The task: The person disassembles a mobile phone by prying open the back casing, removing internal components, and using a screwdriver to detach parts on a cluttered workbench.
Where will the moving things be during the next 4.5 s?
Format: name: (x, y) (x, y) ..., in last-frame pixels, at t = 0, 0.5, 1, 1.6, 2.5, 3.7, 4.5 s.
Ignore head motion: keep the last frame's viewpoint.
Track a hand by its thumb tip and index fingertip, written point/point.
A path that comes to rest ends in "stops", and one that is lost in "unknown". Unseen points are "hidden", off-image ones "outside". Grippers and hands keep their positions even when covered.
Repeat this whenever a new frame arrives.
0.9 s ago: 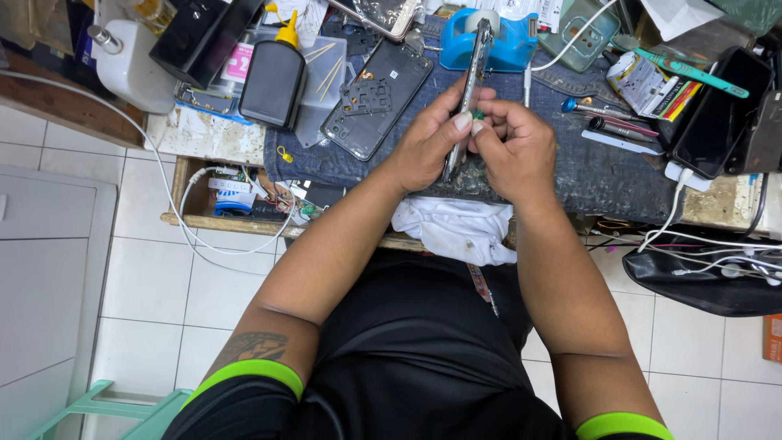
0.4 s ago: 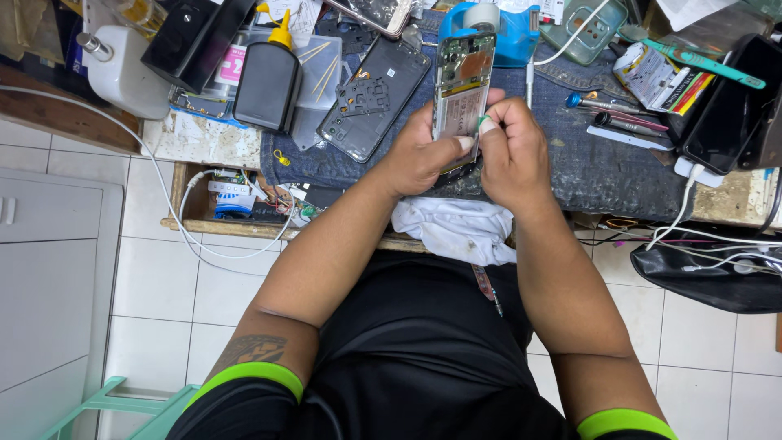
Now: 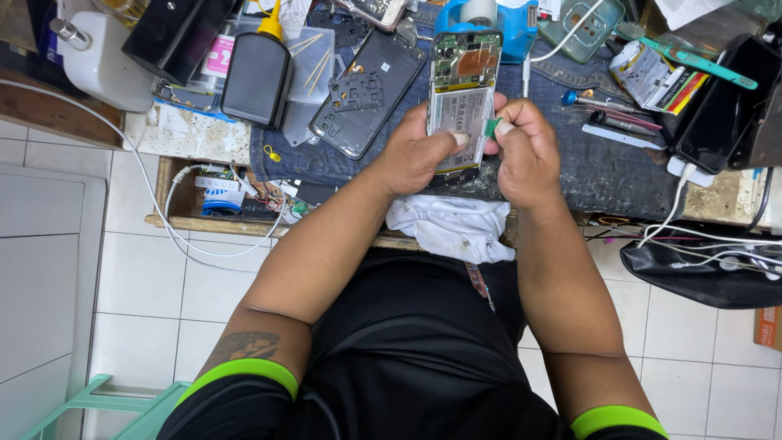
opened phone with exposed battery: (463, 105) (466, 110) (461, 106) (445, 167) (427, 253) (421, 235) (444, 250)
small green pry pick: (492, 127) (499, 130) (477, 134) hidden hidden hidden hidden
left hand: (453, 139)/(492, 99) (451, 145)/(487, 105) (454, 144)/(488, 100) (428, 194)/(483, 133) (442, 289)/(456, 234) (421, 248)/(455, 212) (441, 283)/(463, 225)
right hand: (504, 125)/(495, 129) (507, 127)/(494, 116) (473, 141)/(487, 124) (485, 176)/(475, 178) (451, 260)/(467, 258) (453, 242)/(461, 239) (454, 269)/(465, 253)

